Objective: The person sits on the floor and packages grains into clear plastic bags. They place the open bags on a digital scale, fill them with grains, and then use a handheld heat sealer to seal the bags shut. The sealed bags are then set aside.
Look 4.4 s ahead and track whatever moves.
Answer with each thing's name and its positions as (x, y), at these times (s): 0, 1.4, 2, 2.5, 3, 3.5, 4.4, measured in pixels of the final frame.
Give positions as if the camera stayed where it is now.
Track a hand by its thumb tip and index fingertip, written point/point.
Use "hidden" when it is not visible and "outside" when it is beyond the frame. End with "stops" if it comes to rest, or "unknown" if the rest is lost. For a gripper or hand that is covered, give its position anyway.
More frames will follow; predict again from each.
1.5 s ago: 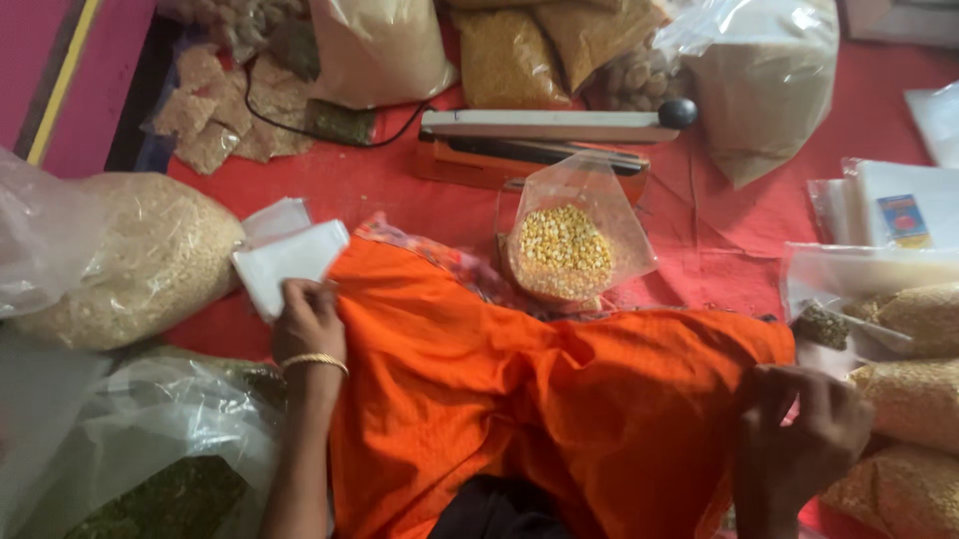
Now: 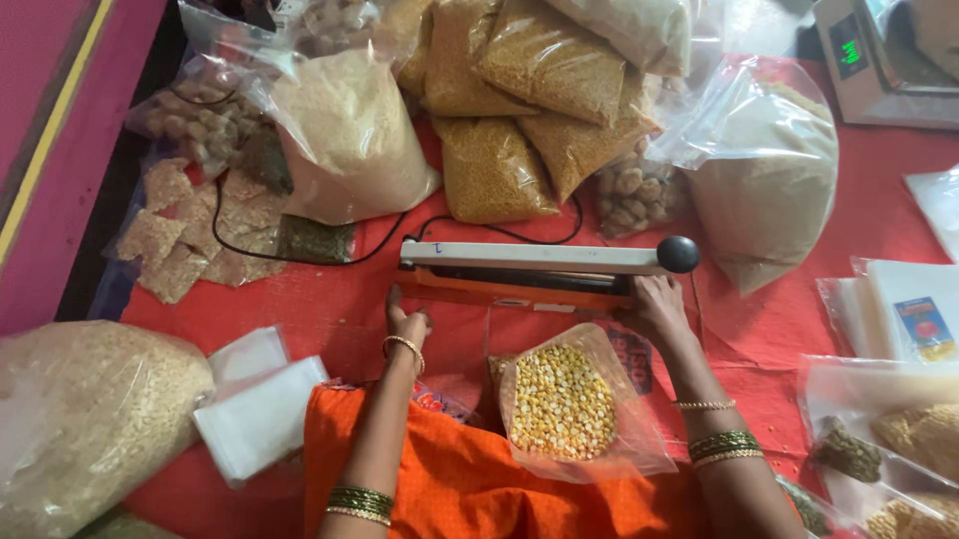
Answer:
orange and grey heat sealer: (532, 274) (579, 304) stops
clear bag of yellow split lentils: (562, 401) (556, 398) (572, 411) (570, 383) (572, 387) (569, 377) (569, 379)
left hand: (425, 318)/(393, 282) (495, 365)/(513, 329) (495, 332)/(487, 337) (489, 301)/(479, 311) (516, 321)/(500, 335) (515, 319)/(506, 328) (513, 300)/(503, 318)
right hand: (614, 316)/(626, 285) (611, 405)/(603, 394) (650, 392)/(640, 398) (641, 341)/(636, 343) (650, 359)/(643, 366) (641, 349)/(640, 365) (669, 334)/(671, 340)

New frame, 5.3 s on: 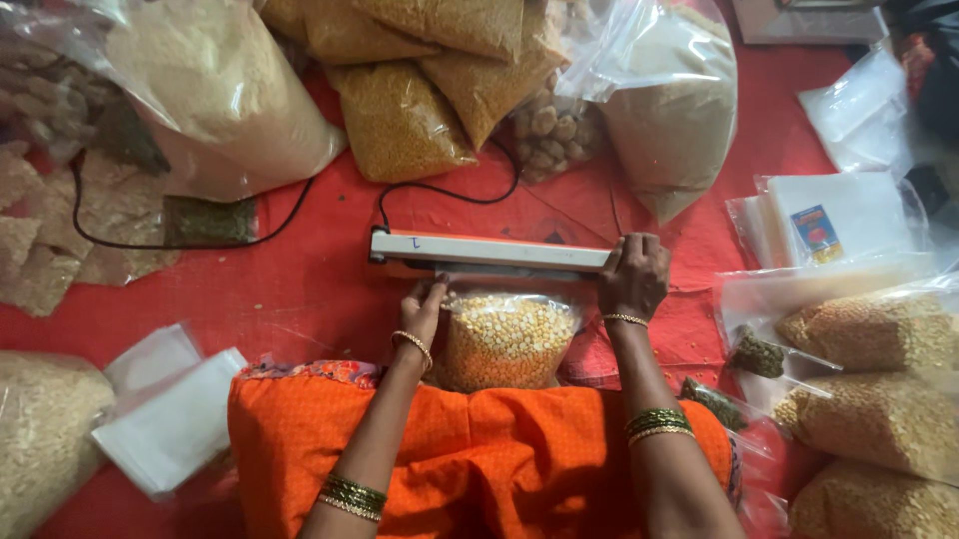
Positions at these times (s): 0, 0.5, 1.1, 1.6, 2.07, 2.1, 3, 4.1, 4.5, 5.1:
clear bag of yellow split lentils: (506, 335) (503, 332) (517, 330) (523, 318) (520, 326) (521, 326) (521, 326) (497, 312) (497, 318) (504, 313)
left hand: (444, 276)/(448, 275) (440, 272)/(438, 265) (503, 292)/(489, 265) (530, 298)/(513, 265) (533, 299)/(515, 268) (534, 299)/(513, 267) (516, 307)/(468, 275) (444, 239)/(435, 248) (441, 268)/(431, 266) (464, 249)/(455, 269)
right hand: (621, 241)/(623, 243) (611, 240)/(613, 242) (596, 239)/(604, 224) (595, 241)/(610, 233) (539, 286)/(541, 257) (544, 288)/(547, 259) (617, 237)/(628, 225) (606, 281)/(641, 256) (580, 306)/(595, 293) (566, 317)/(575, 326)

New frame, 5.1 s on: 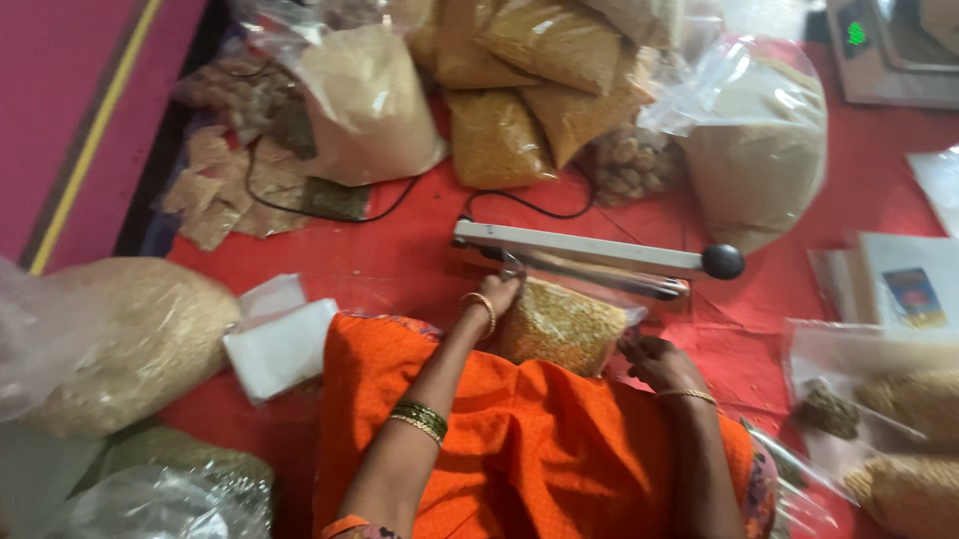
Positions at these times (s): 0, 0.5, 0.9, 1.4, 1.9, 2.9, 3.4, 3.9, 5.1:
clear bag of yellow split lentils: (562, 325) (532, 310) (354, 171) (328, 228) stops
clear bag of yellow split lentils: hidden hidden hidden hidden outside outside outside (866, 472) (548, 325)
left hand: (534, 259)/(523, 279) (496, 295)/(501, 288) (273, 166)/(295, 167) (385, 255)/(381, 248) (453, 342)/(445, 334) (428, 322)/(430, 313) (501, 325)/(501, 319) (548, 374)/(554, 365) (510, 304)/(504, 277)
right hand: (623, 344)/(631, 356) (640, 350)/(639, 355) (639, 348)/(642, 354) (639, 357)/(638, 355) (640, 331)/(645, 328) outside unknown

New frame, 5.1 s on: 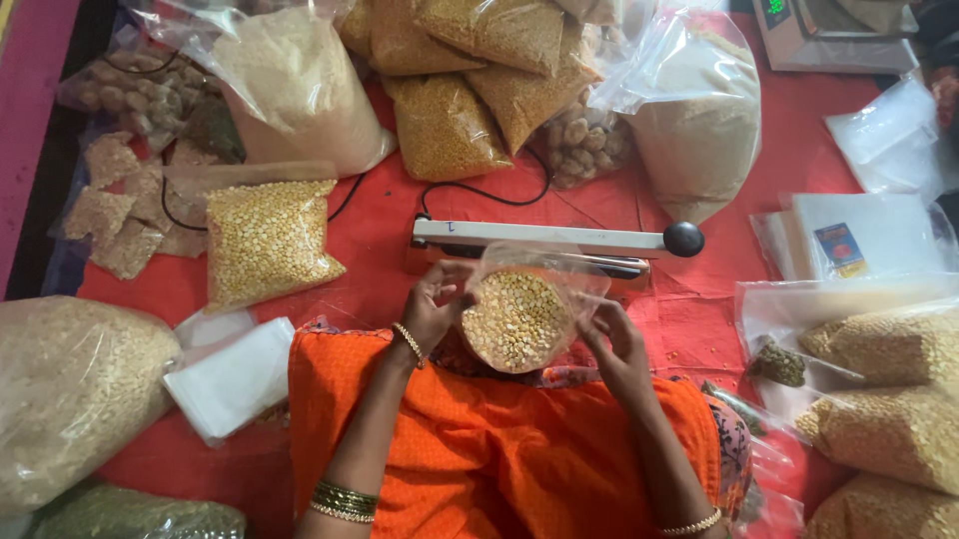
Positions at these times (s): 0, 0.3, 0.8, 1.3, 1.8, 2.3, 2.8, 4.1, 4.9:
clear bag of yellow split lentils: (518, 316) (514, 323) (516, 322) (516, 318) (529, 319) (535, 325) (523, 328) (526, 326) (532, 330)
left hand: (477, 298)/(468, 271) (488, 291)/(489, 285) (487, 304)/(488, 293) (476, 280)/(470, 280) (460, 256)/(458, 265) (470, 273)/(461, 281) (466, 260)/(456, 267) (475, 253)/(469, 264) (478, 266)/(475, 265)
right hand: (582, 331)/(582, 306) (566, 330)/(562, 313) (566, 325)/(559, 318) (583, 315)/(582, 320) (621, 302)/(612, 304) (603, 283)/(605, 287) (594, 300)/(590, 314) (651, 257)/(671, 238) (630, 248)/(633, 250)

